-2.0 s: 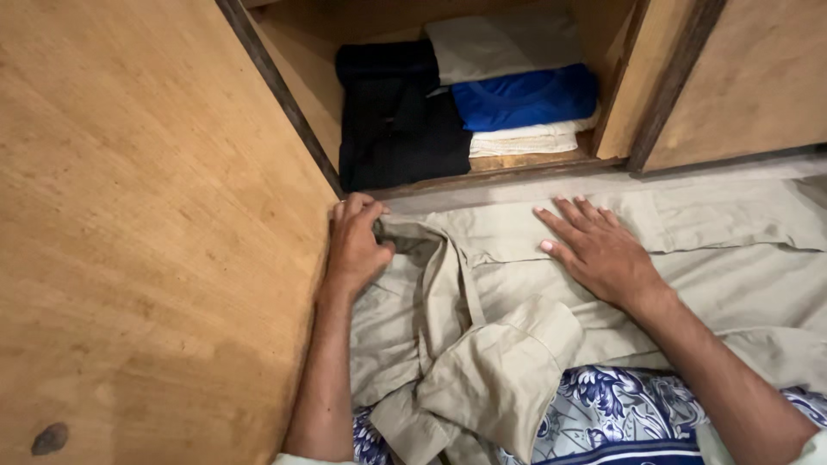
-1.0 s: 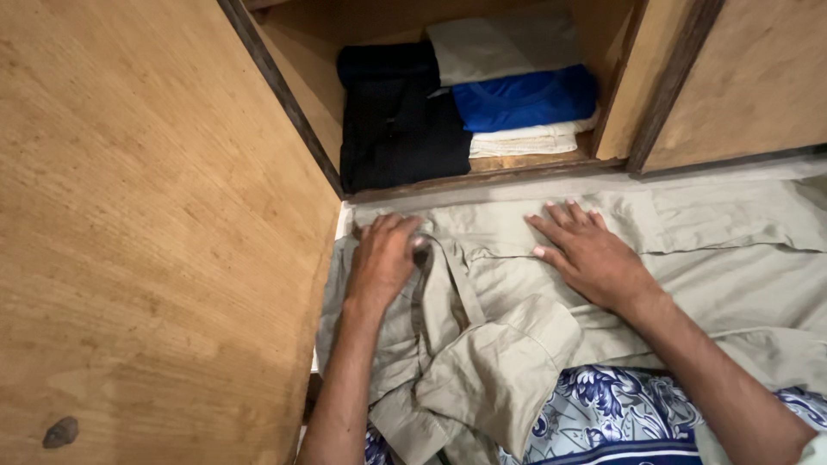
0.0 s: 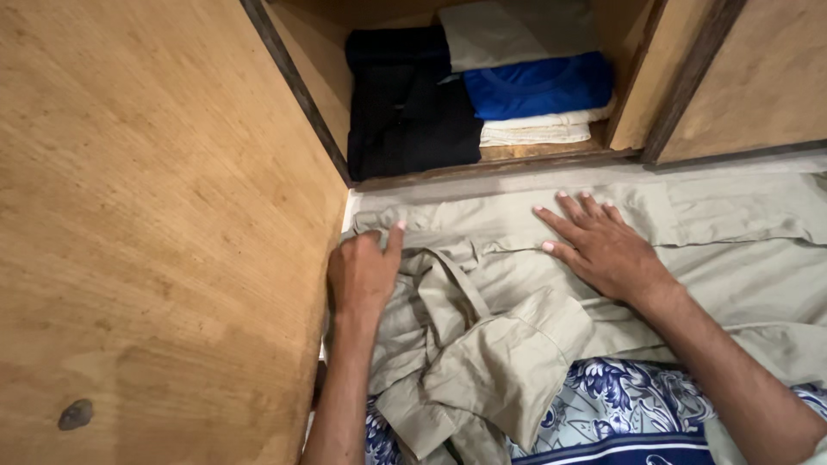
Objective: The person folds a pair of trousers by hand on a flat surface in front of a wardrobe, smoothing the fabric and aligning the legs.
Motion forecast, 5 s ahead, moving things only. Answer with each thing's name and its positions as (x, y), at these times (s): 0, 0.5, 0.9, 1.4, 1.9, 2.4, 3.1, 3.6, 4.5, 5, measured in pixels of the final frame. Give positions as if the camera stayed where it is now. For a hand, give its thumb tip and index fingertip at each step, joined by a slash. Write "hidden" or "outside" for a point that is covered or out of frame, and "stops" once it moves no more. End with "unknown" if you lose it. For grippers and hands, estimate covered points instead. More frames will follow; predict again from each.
khaki long-sleeved garment: (579, 287) (579, 286) (589, 282) (583, 283) (557, 276) (551, 278) (572, 277) (563, 278) stops
left hand: (397, 230)/(382, 245) (463, 226)/(463, 198) (454, 253)/(411, 204) (386, 243)/(391, 213) (385, 249)/(388, 238) (382, 244)/(379, 231) (372, 241)/(374, 216) (369, 250)/(377, 248) (384, 255)/(381, 250) (385, 240)/(376, 238)
right hand: (547, 248)/(540, 207) (542, 254)/(536, 211) (603, 229)/(611, 186) (586, 229)/(590, 206) (511, 359)/(524, 342) (653, 408)/(642, 414) (688, 201)/(714, 168) (514, 376)/(523, 371) (609, 303)/(613, 283) (624, 184)/(650, 186)

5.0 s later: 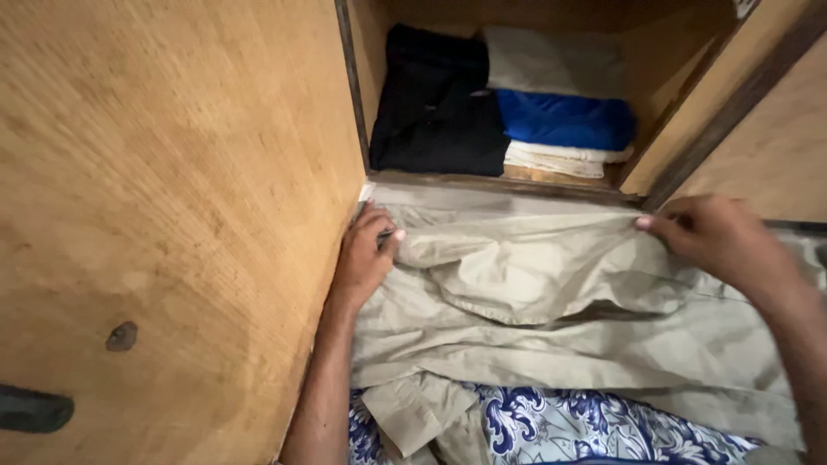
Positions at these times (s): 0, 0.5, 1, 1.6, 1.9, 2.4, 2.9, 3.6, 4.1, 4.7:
khaki long-sleeved garment: (569, 307) (579, 306) (585, 297) (599, 308) (598, 308) (602, 311) (594, 313) (584, 308) (579, 310) (590, 306)
left hand: (403, 233)/(394, 229) (391, 226)/(401, 218) (427, 198)/(411, 200) (410, 203)/(413, 200) (404, 203)/(410, 198) (402, 198)/(409, 195) (440, 219)/(437, 207) (421, 231)/(413, 198) (387, 223)/(396, 201) (396, 189)/(401, 191)
right hand: (646, 227)/(667, 234) (681, 232)/(692, 234) (712, 220)/(741, 218) (502, 298)/(497, 296) (476, 271)/(488, 275) (476, 310)/(479, 313) (592, 262)/(584, 256) (656, 264)/(677, 231) (566, 283)/(565, 253) (491, 327)/(473, 277)

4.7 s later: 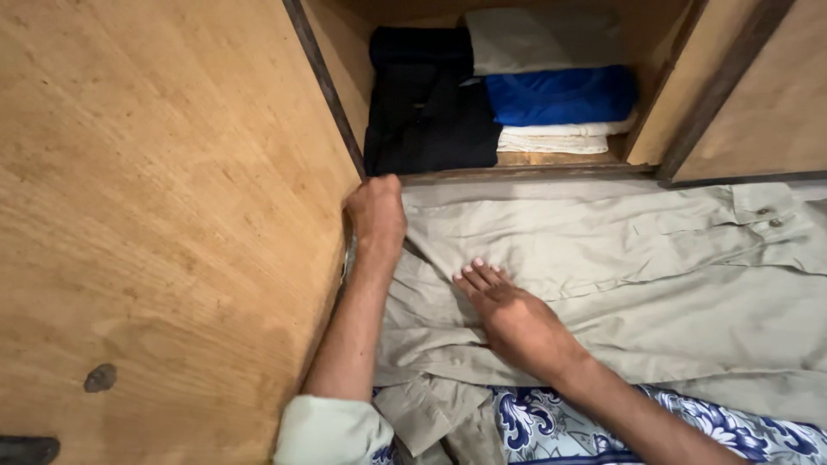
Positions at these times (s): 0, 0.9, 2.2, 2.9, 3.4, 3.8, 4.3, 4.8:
khaki long-sleeved garment: (588, 287) (582, 285) (627, 306) (657, 294) (661, 290) (645, 286) (625, 287) (601, 293)
left hand: (384, 194)/(389, 194) (442, 224)/(405, 196) (442, 246)/(421, 202) (456, 246)/(449, 210) (469, 263)/(451, 214) (467, 264)/(454, 217) (456, 242)/(446, 211) (435, 353)/(396, 304)
right hand: (488, 321)/(462, 273) (553, 255)/(558, 204) (607, 227)/(625, 191) (804, 210)/(808, 201) outside (824, 215)/outside (778, 242)/(772, 222) (763, 315)/(765, 275)

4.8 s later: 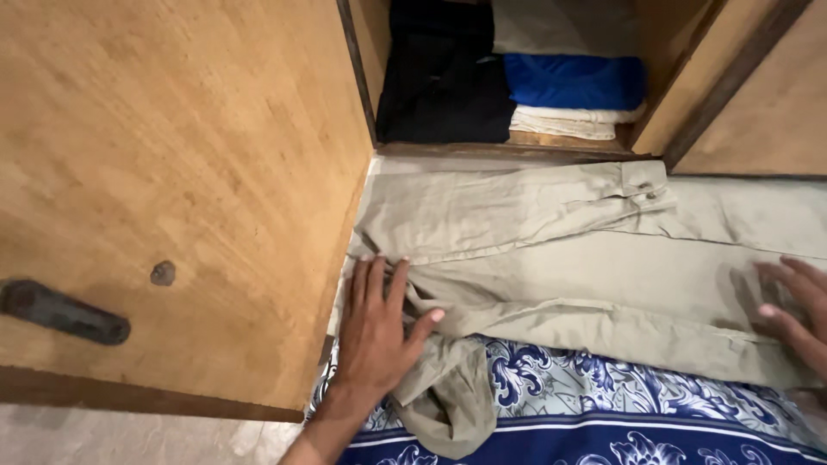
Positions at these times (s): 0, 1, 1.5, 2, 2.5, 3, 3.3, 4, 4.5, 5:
khaki long-sleeved garment: (601, 269) (596, 264) (594, 261) (607, 262) (579, 257) (586, 255) (580, 250) (610, 258) (618, 256) (618, 244)
left hand: (440, 309)/(405, 260) (438, 346)/(417, 289) (451, 345)/(415, 274) (492, 271)/(446, 216) (517, 271)/(473, 214) (562, 276)/(531, 222) (468, 200)/(463, 175) (446, 188)/(426, 158) (445, 195)/(455, 188) (409, 223)/(416, 215)
right hand: (746, 303)/(752, 267) (725, 273)/(719, 236) (686, 279)/(690, 242) (548, 249)/(547, 198) (589, 252)/(582, 202) (657, 248)/(651, 209) (616, 226)/(608, 194) (547, 223)/(544, 183) (535, 247)/(534, 233) (532, 288)/(525, 282)

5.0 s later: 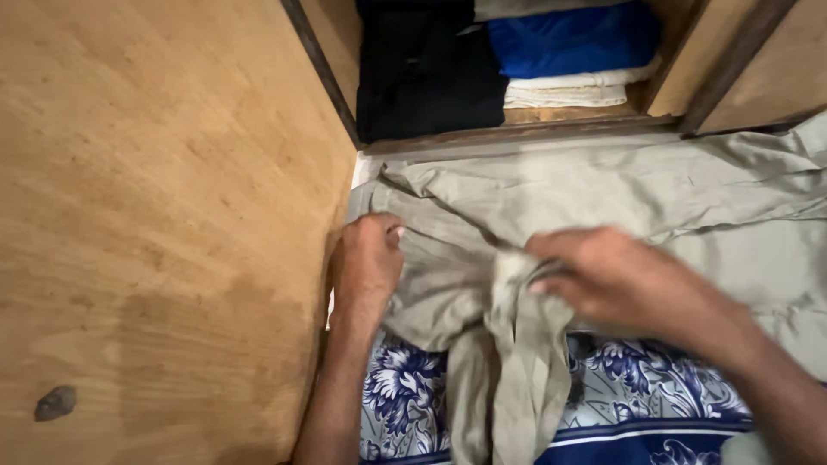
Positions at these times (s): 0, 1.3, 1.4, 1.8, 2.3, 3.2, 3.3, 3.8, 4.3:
khaki long-sleeved garment: (633, 232) (642, 248) (643, 247) (648, 230) (654, 224) (690, 238) (696, 241) (699, 245) (689, 238)
left hand: (398, 229)/(406, 219) (431, 181)/(430, 201) (437, 176)/(432, 181) (453, 108)/(423, 91) (444, 280)/(438, 261) (445, 278)/(457, 232) (493, 277)/(525, 230) (510, 270)/(509, 224) (467, 242)/(470, 229)
right hand: (539, 292)/(531, 283) (639, 155)/(674, 127) (621, 166)/(657, 127) (551, 228)/(554, 214) (556, 215)/(560, 220) (550, 253)/(555, 249) (553, 256)/(557, 248) (740, 333)/(757, 315) (797, 238)/(821, 234)

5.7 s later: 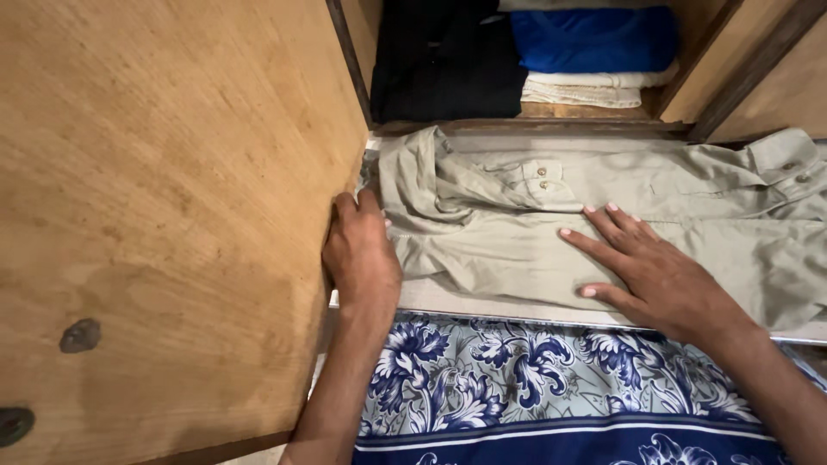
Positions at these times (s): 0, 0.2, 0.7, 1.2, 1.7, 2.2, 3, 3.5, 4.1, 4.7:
khaki long-sleeved garment: (627, 226) (634, 223) (630, 231) (625, 220) (622, 221) (624, 227) (629, 216) (627, 217) (645, 230) (650, 241)
left hand: (379, 231)/(370, 207) (375, 222)/(367, 196) (370, 224)/(393, 193) (377, 232)/(386, 198) (371, 226)/(381, 182) (385, 230)/(395, 198) (438, 244)/(443, 223) (400, 259)/(411, 248) (388, 301)/(396, 270) (399, 319)/(403, 296)
right hand: (580, 293)/(561, 229) (593, 253)/(595, 214) (433, 179)/(463, 192) (420, 89)/(425, 73) (561, 128)/(591, 117) (522, 196)/(534, 193) (583, 222)/(591, 214) (634, 280)/(639, 265) (720, 332)/(706, 301) (756, 350)/(740, 323)

